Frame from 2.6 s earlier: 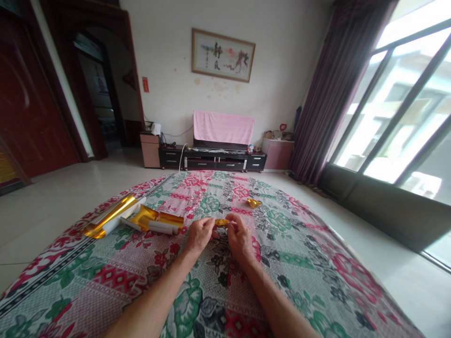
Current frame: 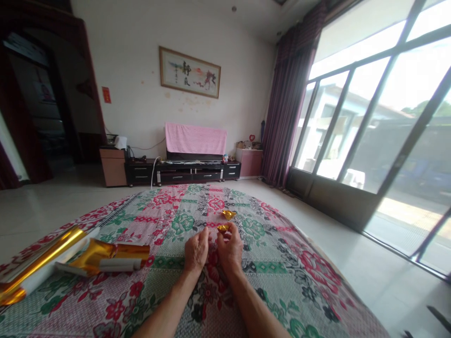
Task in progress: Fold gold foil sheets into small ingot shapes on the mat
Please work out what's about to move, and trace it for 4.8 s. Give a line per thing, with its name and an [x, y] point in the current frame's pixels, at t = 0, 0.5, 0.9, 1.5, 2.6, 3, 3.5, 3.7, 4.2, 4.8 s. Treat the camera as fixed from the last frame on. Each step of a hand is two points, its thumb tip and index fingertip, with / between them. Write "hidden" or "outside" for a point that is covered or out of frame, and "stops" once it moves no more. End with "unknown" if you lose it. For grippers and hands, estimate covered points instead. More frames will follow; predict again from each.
folded gold foil ingot: [223, 228] [231, 216] stops
left hand: [207, 227]/[213, 236] [207, 230]/[213, 235] [212, 233]/[216, 229] [227, 220]/[229, 216] [225, 218]/[229, 215] [224, 218]/[229, 214] [211, 225]/[217, 222] [198, 234]/[206, 233] [138, 230]/[147, 227] [134, 241]/[136, 243]
right hand: [222, 232]/[225, 223] [233, 223]/[234, 216] [233, 223]/[234, 216] [233, 224]/[235, 216] [237, 227]/[238, 215] [237, 227]/[236, 216] [229, 227]/[222, 227] [221, 231]/[215, 232] [140, 272]/[139, 264] [135, 270]/[135, 271]

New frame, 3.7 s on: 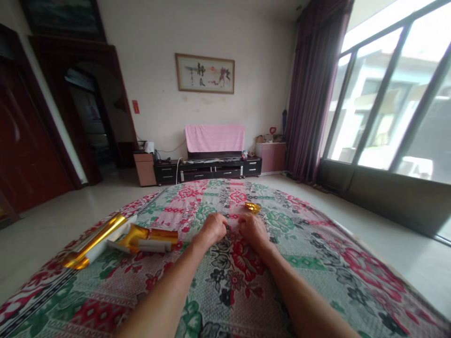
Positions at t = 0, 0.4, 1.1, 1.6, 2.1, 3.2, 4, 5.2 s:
gold foil sheet with white backing: [161, 237] [161, 237] [167, 238] [168, 242] [188, 224] [196, 228] [202, 228] [203, 229]
left hand: [222, 225]/[229, 225] [167, 217]/[175, 215] [164, 227]/[166, 230] [163, 231]/[166, 233] unknown
right hand: [245, 223]/[239, 223] [171, 254]/[170, 248] [167, 253]/[167, 253] [174, 252]/[171, 255] [200, 225]/[200, 224] [202, 233]/[199, 224] [214, 219]/[216, 216] [211, 220]/[210, 216]

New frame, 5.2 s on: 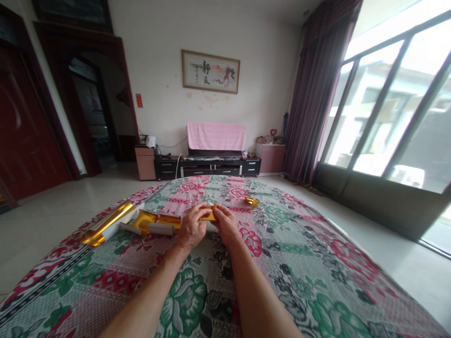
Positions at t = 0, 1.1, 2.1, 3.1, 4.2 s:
gold foil sheet with white backing: [208, 216] [205, 217] [209, 219] [212, 219] [215, 225]
left hand: [201, 221]/[212, 211] [207, 213]/[208, 213] [208, 213]/[207, 219] [207, 214]/[209, 217] [205, 220]/[206, 226]
right hand: [215, 208]/[214, 206] [213, 211]/[211, 211] [215, 213]/[212, 215] [220, 211]/[217, 213] [225, 220]/[221, 222]

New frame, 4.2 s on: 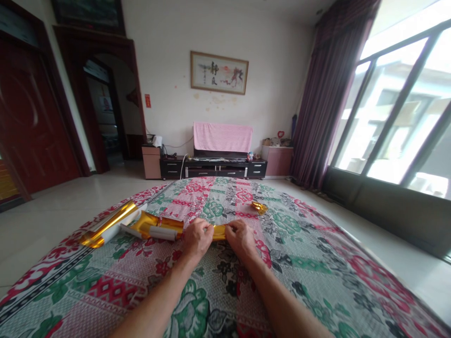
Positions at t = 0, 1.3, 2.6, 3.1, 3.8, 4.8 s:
left hand: [209, 225]/[210, 232] [211, 230]/[213, 228] [210, 242]/[213, 234] [207, 243]/[212, 236] [217, 242]/[212, 235] [207, 243]/[213, 233]
right hand: [230, 226]/[226, 229] [229, 230]/[227, 228] [225, 242]/[226, 234] [226, 242]/[227, 234] [224, 242]/[227, 234] [229, 244]/[226, 228]

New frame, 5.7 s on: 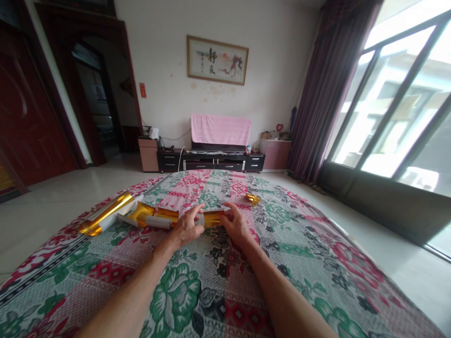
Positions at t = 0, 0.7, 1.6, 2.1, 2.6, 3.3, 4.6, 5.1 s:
left hand: [200, 226]/[205, 206] [208, 212]/[207, 201] [207, 220]/[217, 211] [210, 213]/[212, 213] [208, 211]/[209, 210] [208, 210]/[207, 203] stops
right hand: [222, 217]/[222, 205] [218, 214]/[219, 205] [224, 209]/[223, 213] [221, 212]/[219, 214] [223, 207]/[220, 207] [220, 211]/[219, 214] [219, 210]/[220, 206] [219, 211]/[220, 208]

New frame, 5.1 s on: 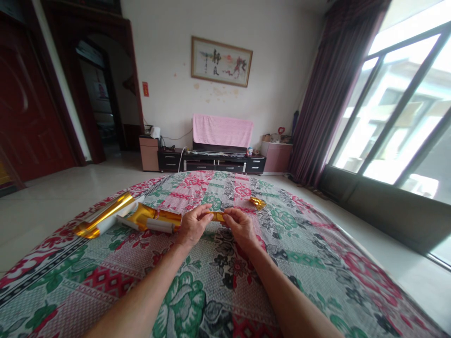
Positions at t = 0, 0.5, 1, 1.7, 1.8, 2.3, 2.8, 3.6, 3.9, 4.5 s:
left hand: [212, 214]/[212, 205] [212, 215]/[211, 207] [212, 216]/[212, 216] [213, 216]/[214, 217] [213, 216]/[214, 217] [214, 217]/[214, 219] [217, 220]/[217, 215] [216, 221]/[216, 224] stops
right hand: [225, 215]/[225, 213] [226, 215]/[225, 215] [225, 215]/[225, 214] [224, 218]/[220, 218] [224, 217]/[220, 219] [225, 217]/[221, 222] [224, 218]/[219, 223] stops

